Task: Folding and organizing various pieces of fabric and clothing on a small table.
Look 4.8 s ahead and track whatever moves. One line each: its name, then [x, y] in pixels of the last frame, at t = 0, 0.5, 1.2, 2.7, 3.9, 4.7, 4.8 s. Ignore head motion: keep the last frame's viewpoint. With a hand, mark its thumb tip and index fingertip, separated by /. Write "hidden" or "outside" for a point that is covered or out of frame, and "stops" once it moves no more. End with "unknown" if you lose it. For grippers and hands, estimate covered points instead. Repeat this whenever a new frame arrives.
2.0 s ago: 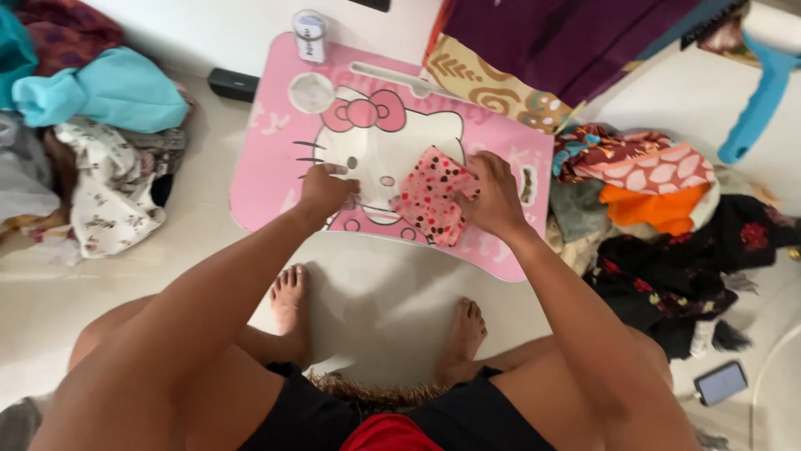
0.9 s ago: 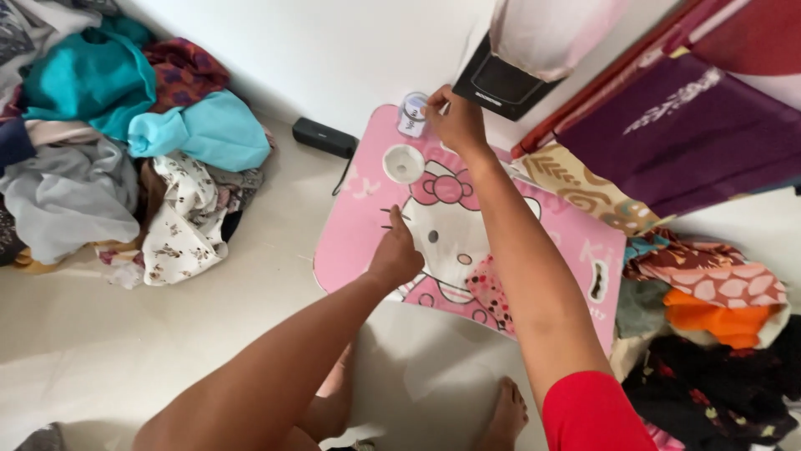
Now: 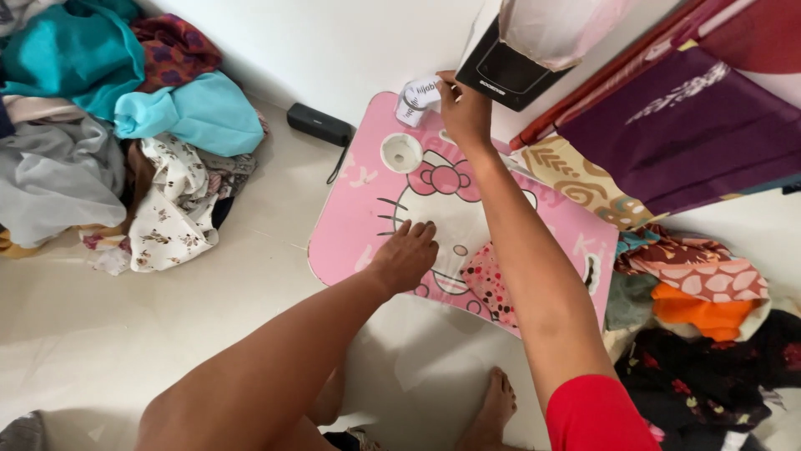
pink polka-dot fabric: [488, 282] [488, 282] [488, 282] [513, 292] [500, 305] [511, 296] [510, 297]
white hijabku label card: [428, 90] [466, 114] [514, 266] [522, 278] [508, 294] hidden hidden
left hand: [416, 260]/[425, 247] [418, 265]/[428, 249] [435, 270]/[441, 259] [470, 312]/[486, 280] [455, 336]/[485, 298] [485, 295]/[466, 295] [486, 291]/[467, 295]
right hand: [439, 87]/[437, 78] [479, 109]/[480, 123] [524, 276]/[539, 267] [480, 341]/[510, 294] [497, 349]/[501, 308] [532, 302]/[534, 301] [531, 295]/[534, 298]

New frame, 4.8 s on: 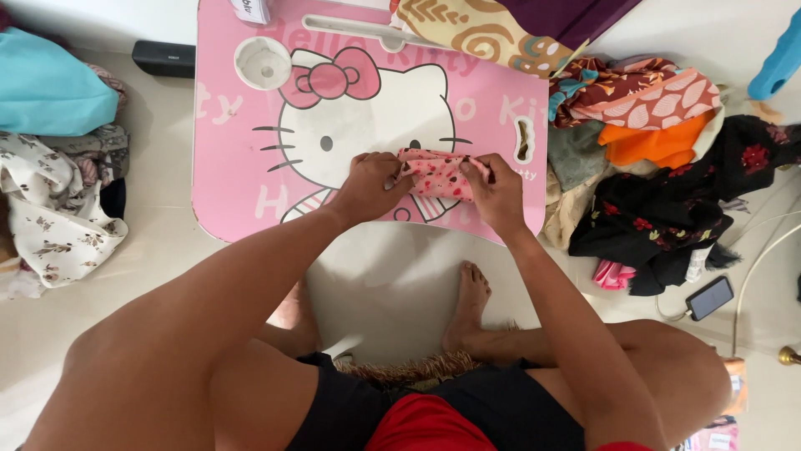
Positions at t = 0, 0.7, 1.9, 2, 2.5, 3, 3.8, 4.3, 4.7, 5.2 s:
pink polka-dot fabric: [441, 175] [425, 172] [431, 194] [432, 196] [454, 200] [449, 185] [505, 143] [513, 106] [521, 109] [547, 105]
clear plastic bag: hidden hidden hidden hidden hidden hidden [390, 38] [567, 28] outside outside
left hand: [412, 177]/[394, 187] [411, 172]/[395, 176] [412, 179]/[403, 155] [415, 176]/[402, 153] [388, 147]/[391, 129] [339, 169]/[304, 118] [386, 59]/[353, 32] [492, 87]/outside [453, 96]/[438, 65] [454, 52]/[432, 14]
right hand: [461, 166]/[467, 168] [438, 170]/[436, 140] [434, 190]/[433, 174] [436, 188]/[429, 154] [462, 184]/[439, 158] [460, 173]/[432, 144] [524, 134]/[495, 107] [535, 99]/[511, 71] [553, 101]/[515, 56] [581, 65]/[562, 44]

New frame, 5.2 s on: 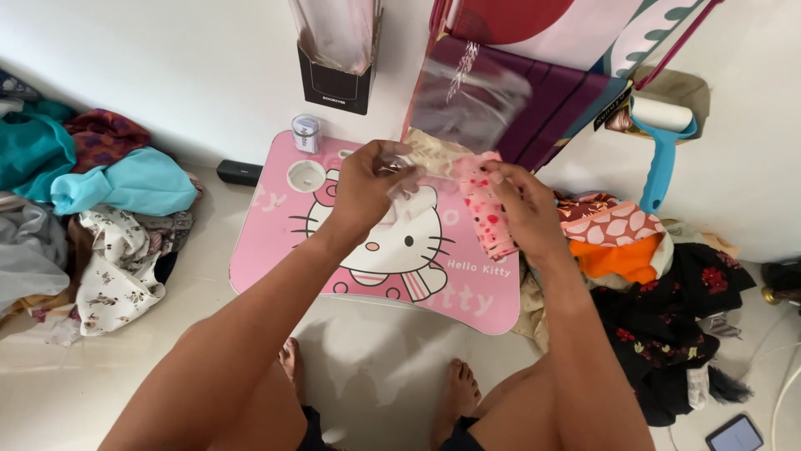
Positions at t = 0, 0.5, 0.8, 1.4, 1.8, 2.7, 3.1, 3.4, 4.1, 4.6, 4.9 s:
pink polka-dot fabric: [483, 205] [457, 252] [455, 229] [459, 228] [449, 215] [454, 182] [446, 174] [440, 178] [440, 180] [432, 182] [431, 184]
clear plastic bag: [461, 125] [423, 112] [429, 124] [469, 166] [463, 168] [429, 149] [458, 175] [452, 181] [472, 212] [464, 210] [463, 212]
left hand: [416, 171]/[406, 154] [403, 147]/[405, 151] [408, 153]/[410, 159] [461, 197]/[451, 193] [442, 175]/[435, 173] [467, 178]/[430, 181] [494, 214]/[469, 184] [443, 168]/[442, 178] [402, 154]/[436, 159] [398, 136]/[441, 151] [397, 144]/[439, 160]
right hand: [492, 180]/[484, 170] [479, 259]/[450, 227] [469, 232]/[447, 202] [463, 224]/[483, 205] [459, 244]/[483, 206] [475, 216]/[491, 196] [478, 217]/[490, 199] [493, 221]/[492, 196] [480, 226]/[493, 201] [445, 243]/[464, 183] [442, 238]/[456, 183]

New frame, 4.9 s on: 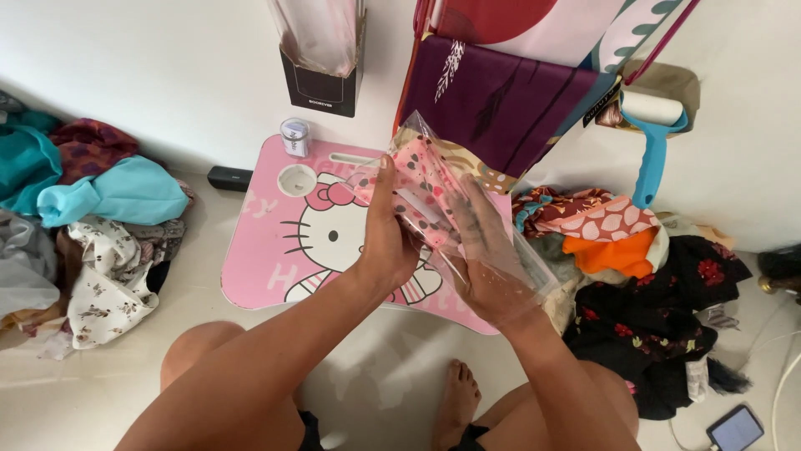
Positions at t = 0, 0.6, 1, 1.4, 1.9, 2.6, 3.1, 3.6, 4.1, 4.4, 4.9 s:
pink polka-dot fabric: [419, 192] [410, 191] [398, 196] [401, 195] [407, 197] [424, 193] [432, 197] [433, 194] [442, 190] [414, 197] [402, 204]
white hijabku label card: [417, 204] [409, 198] [404, 194] [407, 191] [415, 193] [431, 189] [444, 193] [448, 184] hidden hidden hidden
clear plastic bag: [453, 219] [438, 218] [426, 220] [431, 221] [437, 218] [443, 217] [452, 221] [455, 223] [453, 216] [437, 216] [419, 217]
left hand: [382, 152]/[427, 166] [368, 142]/[411, 158] [376, 158]/[388, 177] [380, 159]/[380, 178] [387, 162]/[380, 185] [402, 172]/[416, 174] [405, 177]/[450, 182] [383, 169]/[444, 171] [447, 164]/[402, 171] [510, 275]/[496, 203] [500, 262]/[509, 231]
right hand: [432, 246]/[445, 190] [435, 250]/[421, 222] [432, 236]/[418, 206] [423, 245]/[411, 202] [445, 236]/[418, 195] [427, 265]/[414, 202] [448, 243]/[415, 203] [442, 252]/[418, 198] [458, 225]/[448, 215] [452, 178]/[419, 166] [444, 200]/[412, 190]

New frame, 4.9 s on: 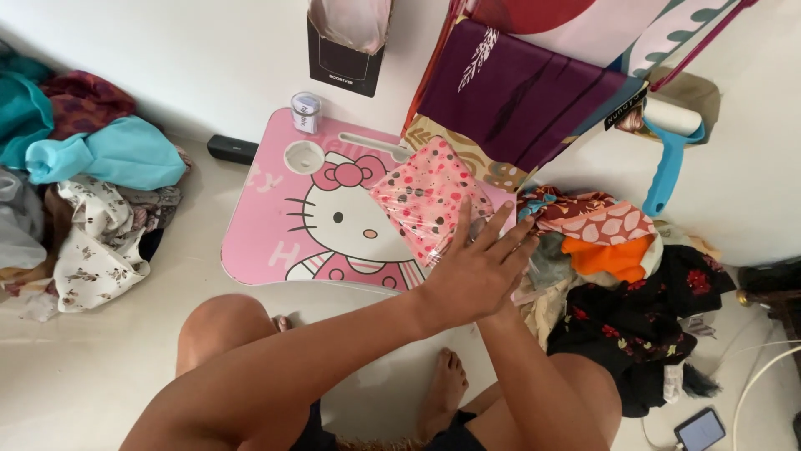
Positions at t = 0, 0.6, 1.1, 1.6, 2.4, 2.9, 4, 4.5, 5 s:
white hijabku label card: hidden hidden [460, 198] [460, 193] [446, 196] [444, 192] [449, 195] [456, 184] [465, 190]
clear plastic bag: [448, 213] [468, 241] [462, 238] [460, 234] [459, 222] [459, 223] [461, 228] [459, 230] [460, 234]
left hand: [525, 264]/[537, 235] [399, 156]/[452, 163] [414, 162]/[445, 175] [412, 158]/[443, 169] [390, 147]/[423, 154] [388, 147]/[426, 154] [424, 200]/[434, 190] [431, 210]/[438, 193] [437, 220]/[441, 208]
right hand: [477, 198]/[443, 185] [450, 252]/[429, 198] [442, 235]/[419, 201] [453, 232]/[437, 192] [426, 252]/[414, 214] [442, 247]/[439, 218] [449, 244]/[464, 199] [432, 270]/[445, 209] [434, 255]/[446, 202]

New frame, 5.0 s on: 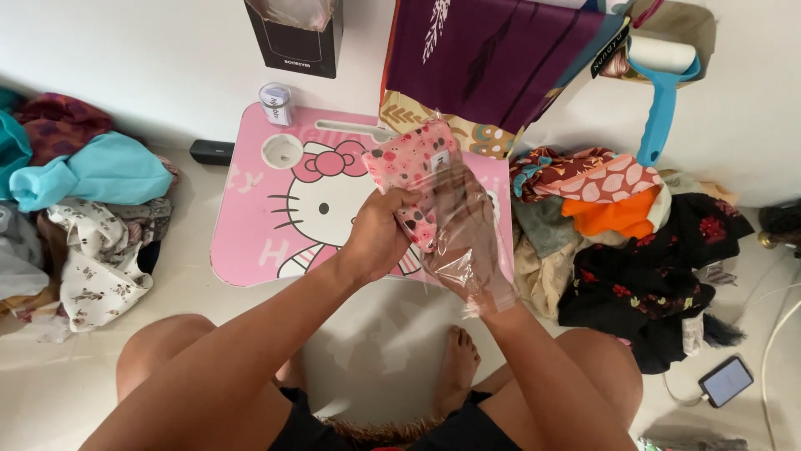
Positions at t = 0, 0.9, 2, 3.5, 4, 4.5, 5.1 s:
pink polka-dot fabric: [416, 175] [403, 196] [387, 227] [403, 156] [441, 182] [438, 195] [411, 206]
white hijabku label card: [441, 163] [427, 174] [395, 213] [398, 159] [426, 203] [431, 225] [394, 232]
clear plastic bag: [441, 210] [439, 221] [428, 243] [444, 143] [468, 143] [451, 144] [435, 160]
left hand: [413, 198]/[418, 185] [305, 105]/[402, 141] [383, 189]/[380, 197] [368, 138]/[376, 134] [370, 145]/[398, 130] [421, 177]/[417, 157] [395, 166]/[397, 145]
right hand: [417, 235]/[424, 178] [418, 230]/[414, 173] [426, 241]/[403, 202] [506, 200]/[503, 191] [484, 195]/[502, 174] [482, 191]/[493, 173] [465, 186]/[465, 177]

